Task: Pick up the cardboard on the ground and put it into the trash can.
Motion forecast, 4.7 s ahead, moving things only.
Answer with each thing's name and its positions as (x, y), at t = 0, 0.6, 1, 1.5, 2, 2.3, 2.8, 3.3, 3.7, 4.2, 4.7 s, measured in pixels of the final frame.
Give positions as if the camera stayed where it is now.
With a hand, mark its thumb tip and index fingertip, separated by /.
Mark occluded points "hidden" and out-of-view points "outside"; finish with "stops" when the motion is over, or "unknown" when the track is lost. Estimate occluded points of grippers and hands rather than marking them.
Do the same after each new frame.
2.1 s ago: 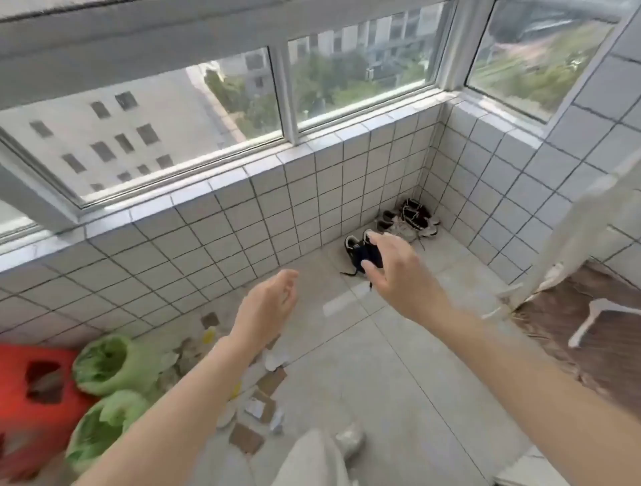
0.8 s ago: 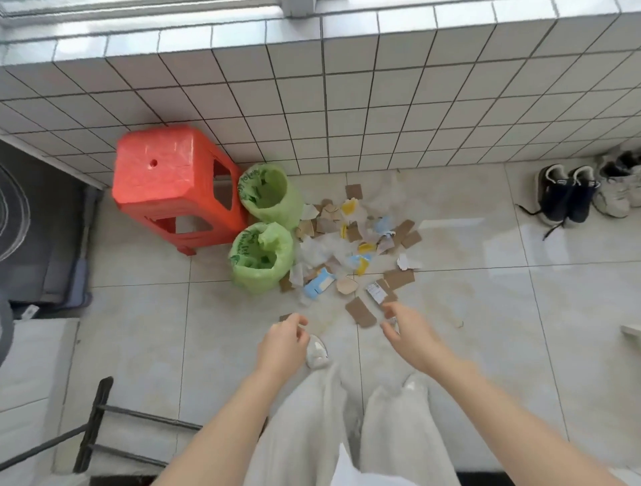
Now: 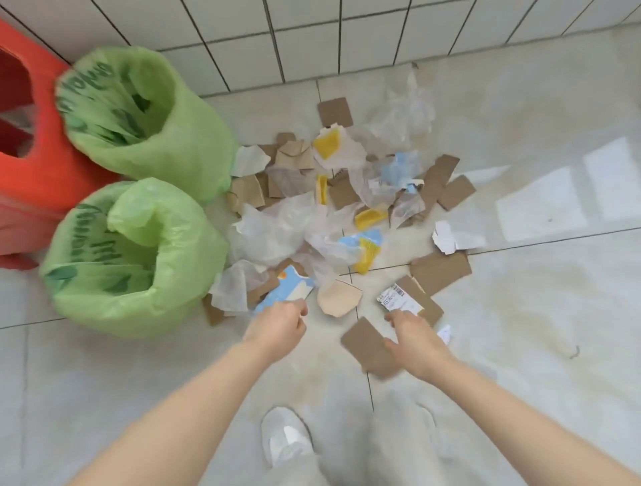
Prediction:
blue and white carton piece: (287, 288) (298, 285) (303, 284) (279, 304) (205, 396) (229, 395) (235, 384) (229, 386) (289, 338) (303, 317) (301, 339)
tan flattened paper cup: (339, 298) (328, 301) (335, 315) (362, 351) (350, 365) (354, 366) (351, 370) (358, 358) (397, 327) (396, 327) (388, 333)
dark brown rounded cardboard piece: (369, 348) (369, 348) (369, 348) (369, 348) (369, 348) (353, 337) (349, 340) (355, 330) (390, 302) (404, 299) (393, 304)
cardboard with shipping label: (409, 302) (409, 302) (409, 302) (409, 302) (409, 302) (409, 302) (409, 302) (409, 302) (410, 286) (413, 285) (410, 290)
small brown cardboard scrap: (234, 368) (234, 368) (234, 368) (234, 368) (234, 368) (234, 368) (232, 350) (225, 341) hidden hidden hidden
corrugated cardboard strip: hidden hidden (299, 288) (299, 288) (299, 288) (299, 288) (299, 288) (299, 288) (299, 288) (298, 274) (315, 313)
left hand: (296, 316)/(303, 309) (292, 298)/(287, 283) (298, 322)/(290, 292) (267, 317)/(273, 306) (208, 378)/(202, 372) (230, 393)/(231, 381) (233, 382)/(229, 365) (232, 367)/(225, 361) (296, 322)/(281, 295) (308, 303)/(297, 286) (306, 323)/(299, 310)
right hand: (384, 335)/(389, 315) (328, 303)/(347, 267) (343, 316)/(350, 283) (372, 348)/(371, 334) (358, 360)/(361, 354) (363, 358)/(372, 336) (360, 361)/(362, 347) (366, 349)/(367, 341) (405, 320)/(402, 304) (403, 322)/(413, 301) (397, 324)/(408, 313)

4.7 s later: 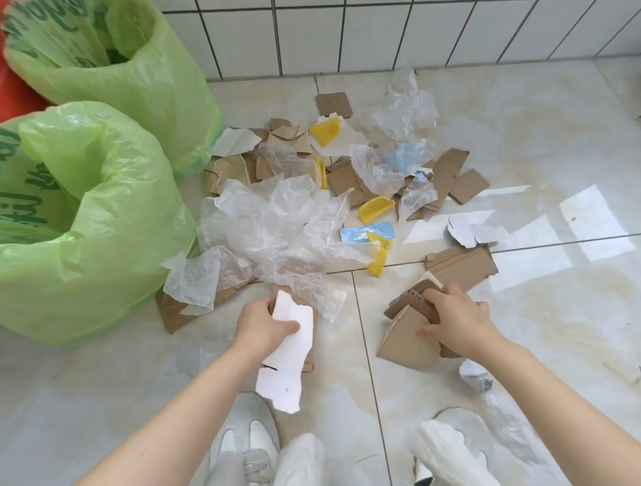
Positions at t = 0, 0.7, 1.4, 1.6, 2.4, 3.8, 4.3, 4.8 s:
blue and white carton piece: (287, 351) (188, 348) outside outside hidden hidden hidden hidden
tan flattened paper cup: (407, 339) (303, 274) outside outside hidden hidden hidden hidden
dark brown rounded cardboard piece: (409, 303) (344, 232) outside outside hidden hidden hidden hidden
cardboard with shipping label: (426, 291) (345, 318) (20, 139) outside hidden hidden hidden hidden
corrugated cardboard strip: (306, 321) (242, 296) outside outside (57, 204) stops
tan flattened paper cup: hidden (418, 313) (418, 313) (418, 313) (418, 313) (418, 303) (393, 316) (391, 331)
large folded cardboard piece: (185, 311) (185, 311) (185, 311) (185, 311) (185, 311) (265, 308) (276, 308) (301, 329)
left hand: (295, 325)/(286, 310) (201, 317)/(206, 317) outside outside (116, 200)/(121, 186) (260, 360)/(269, 318) (271, 313)/(234, 273) (293, 337)/(270, 303)
right hand: (415, 329)/(430, 313) (336, 272)/(324, 236) outside outside (226, 196)/(222, 197) (403, 369)/(399, 329) (397, 328)/(405, 290) (393, 342)/(400, 293)

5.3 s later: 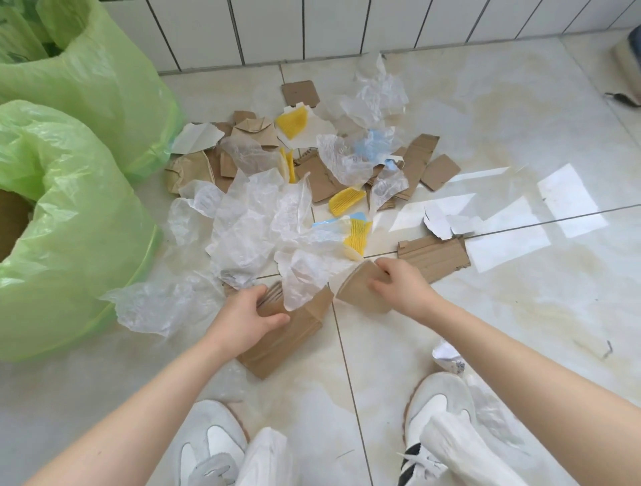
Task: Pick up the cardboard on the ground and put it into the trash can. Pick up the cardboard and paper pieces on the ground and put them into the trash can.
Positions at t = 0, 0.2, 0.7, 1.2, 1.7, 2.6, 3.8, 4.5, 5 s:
tan flattened paper cup: (363, 288) (399, 262) (444, 247) (456, 229) (472, 239) (452, 335) hidden hidden hidden
large folded cardboard piece: (285, 334) (302, 306) (367, 273) (421, 286) (407, 299) (316, 317) outside outside outside
torn rectangular cardboard piece: (436, 258) (436, 258) (436, 258) (430, 239) (426, 243) (330, 246) hidden hidden hidden
white notched paper scrap: (441, 221) (441, 221) (441, 221) (434, 220) (466, 210) (419, 318) outside hidden hidden
crumpled white paper ball: (449, 356) (449, 356) (449, 356) (449, 356) (449, 356) (419, 352) outside hidden hidden
left hand: (288, 316)/(267, 315) (306, 299)/(294, 292) (391, 263)/(371, 260) (431, 273)/(417, 256) (412, 284)/(402, 266) (326, 307)/(319, 284) outside outside (232, 275)/(235, 269)
right hand: (373, 283)/(380, 286) (409, 256)/(410, 259) (451, 229)/(452, 235) (455, 236)/(465, 219) (464, 238)/(471, 231) (445, 327)/(442, 325) outside (7, 154)/(9, 146) (283, 253)/(276, 251)

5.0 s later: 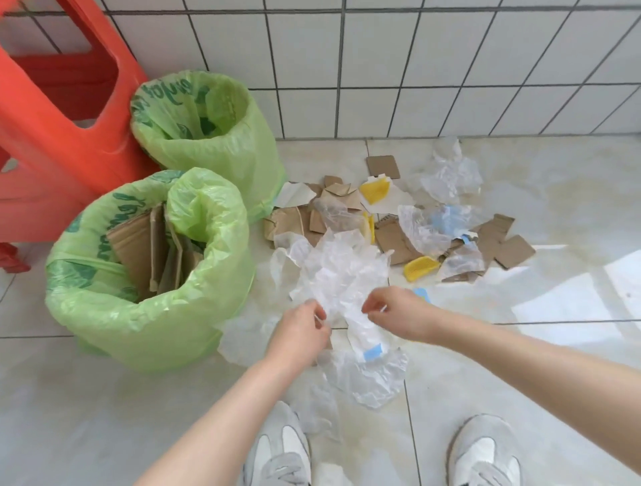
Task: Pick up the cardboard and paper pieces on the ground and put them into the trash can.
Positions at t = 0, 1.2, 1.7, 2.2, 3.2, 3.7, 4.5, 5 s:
small corrugated cardboard piece: hidden hidden (323, 339) (331, 362) (334, 337) (326, 284) (333, 306) (341, 275)
white scrap with blue corner: (372, 349) (376, 383) (397, 359) (397, 385) (385, 402) (442, 317) (410, 308) (404, 309)
white card strip: hidden (322, 304) (322, 304) (322, 304) (322, 304) (329, 313) (340, 314) (351, 296)
light blue card piece: (420, 295) (420, 295) (420, 295) (420, 295) (420, 295) (420, 295) (416, 287) (412, 284)
crumpled clear plastic wrap: (339, 271) (339, 271) (339, 271) (339, 271) (383, 321) (389, 333) stops
left hand: (322, 325)/(325, 320) (346, 365)/(348, 358) (360, 380)/(370, 351) (341, 361)/(312, 346) (336, 350)/(328, 353) (319, 292)/(315, 295) (314, 315)/(321, 308) (345, 285)/(339, 289)
right hand: (372, 313)/(362, 309) (394, 423)/(393, 371) (402, 345)/(410, 347) (402, 361)/(407, 361) (389, 374)/(388, 369) (454, 309)/(457, 308) (415, 313)/(430, 278) (412, 295)/(421, 292)

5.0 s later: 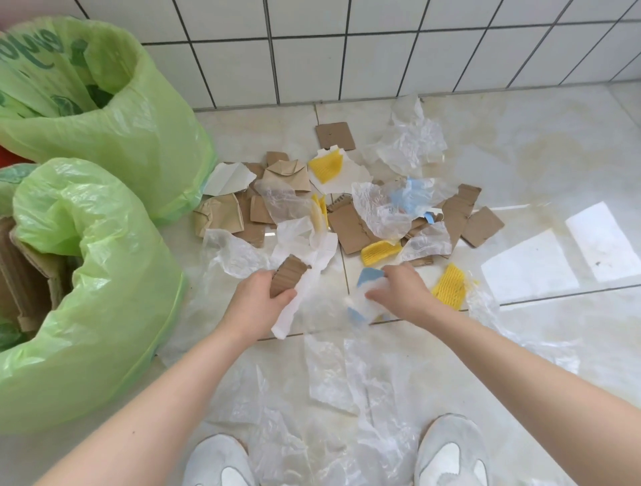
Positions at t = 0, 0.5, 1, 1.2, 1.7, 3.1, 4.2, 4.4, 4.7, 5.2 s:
small corrugated cardboard piece: (288, 274) (325, 242) (288, 207) (312, 241) (324, 290) (325, 306) (335, 310) (329, 263) (363, 219) (375, 238)
white scrap with blue corner: (365, 303) (376, 267) (414, 218) (416, 230) (379, 279) (391, 282) (430, 264) (452, 255) (450, 256) (437, 248)
white card strip: (290, 309) (319, 267) (300, 213) (310, 280) (302, 316) (316, 339) (325, 344) (332, 301) (360, 255) (365, 264)
light blue card piece: (370, 277) (376, 222) (415, 182) (418, 197) (372, 250) (377, 254) (459, 223) (490, 211) (493, 212) (476, 200)
torn white paper piece: (306, 243) (306, 243) (306, 243) (306, 243) (325, 271) (330, 328) (330, 292) (320, 243) (366, 200) (379, 221)
torn blue packaging: (413, 197) (413, 197) (413, 197) (413, 197) (413, 197) (431, 233) (466, 301) (482, 301) (473, 303) (455, 290)
taped cardboard panel: (351, 227) (351, 227) (351, 227) (351, 227) (351, 227) (351, 274) (412, 227) (438, 220) (437, 224) (425, 209)
ragged cardboard piece: hidden hidden (340, 198) (340, 198) (340, 198) (340, 198) (340, 198) (340, 198) (340, 198) (376, 268)
yellow foam sleeve: (381, 252) (381, 252) (381, 252) (381, 252) (359, 252) (352, 335) stops
left hand: (291, 288)/(284, 294) (325, 255)/(313, 259) (288, 224)/(277, 225) (310, 255)/(303, 259) (315, 291)/(312, 284) (306, 315)/(307, 313) (325, 329)/(320, 321) (330, 285)/(323, 274) (364, 237)/(353, 206) (369, 250)/(364, 246)
right hand: (371, 290)/(380, 285) (378, 259)/(395, 251) (421, 204)/(424, 183) (425, 218)/(427, 202) (385, 263)/(374, 254) (391, 269)/(383, 256) (438, 255)/(454, 257) (463, 244)/(469, 246) (460, 246)/(468, 247) (444, 238)/(444, 233)

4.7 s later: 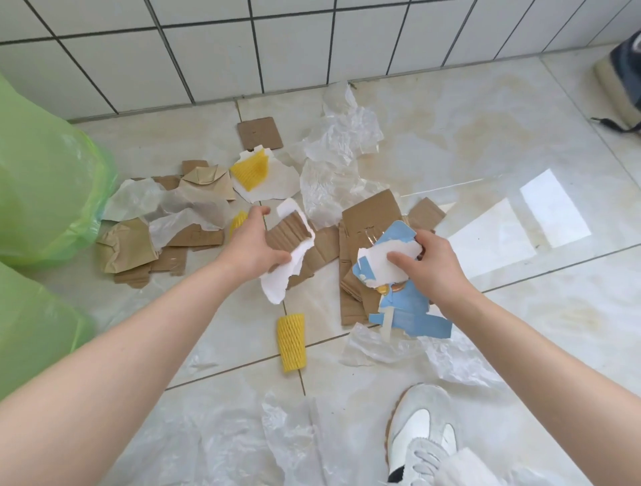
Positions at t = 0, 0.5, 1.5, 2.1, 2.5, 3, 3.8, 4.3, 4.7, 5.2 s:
small corrugated cardboard piece: (287, 233) (308, 249) (261, 271) outside hidden hidden hidden hidden hidden hidden
white scrap with blue corner: (385, 263) (369, 256) (317, 277) (66, 261) outside outside hidden hidden hidden hidden
white card strip: (277, 281) (289, 288) (268, 321) outside outside hidden hidden hidden hidden hidden
light blue card piece: (397, 233) (376, 229) (321, 249) (48, 199) outside hidden hidden hidden hidden hidden
torn white paper piece: (290, 210) (314, 224) (220, 253) hidden hidden hidden hidden hidden hidden hidden
torn blue packaging: (411, 312) (390, 300) (338, 322) (77, 354) outside outside outside outside stops
taped cardboard panel: (369, 228) (354, 214) (303, 228) outside outside outside outside outside stops
ragged cardboard piece: (319, 253) (310, 284) (284, 311) outside hidden outside outside outside stops
left hand: (290, 254)/(276, 218) (303, 263)/(296, 259) (270, 293)/(267, 283) outside outside outside outside outside (152, 289)/(156, 271) (148, 242)/(126, 221)
right hand: (393, 252)/(402, 251) (376, 245)/(376, 238) (325, 264)/(332, 249) (66, 245)/(69, 174) outside outside outside (98, 228)/(108, 244) (193, 255)/(187, 251) (200, 201)/(181, 175)

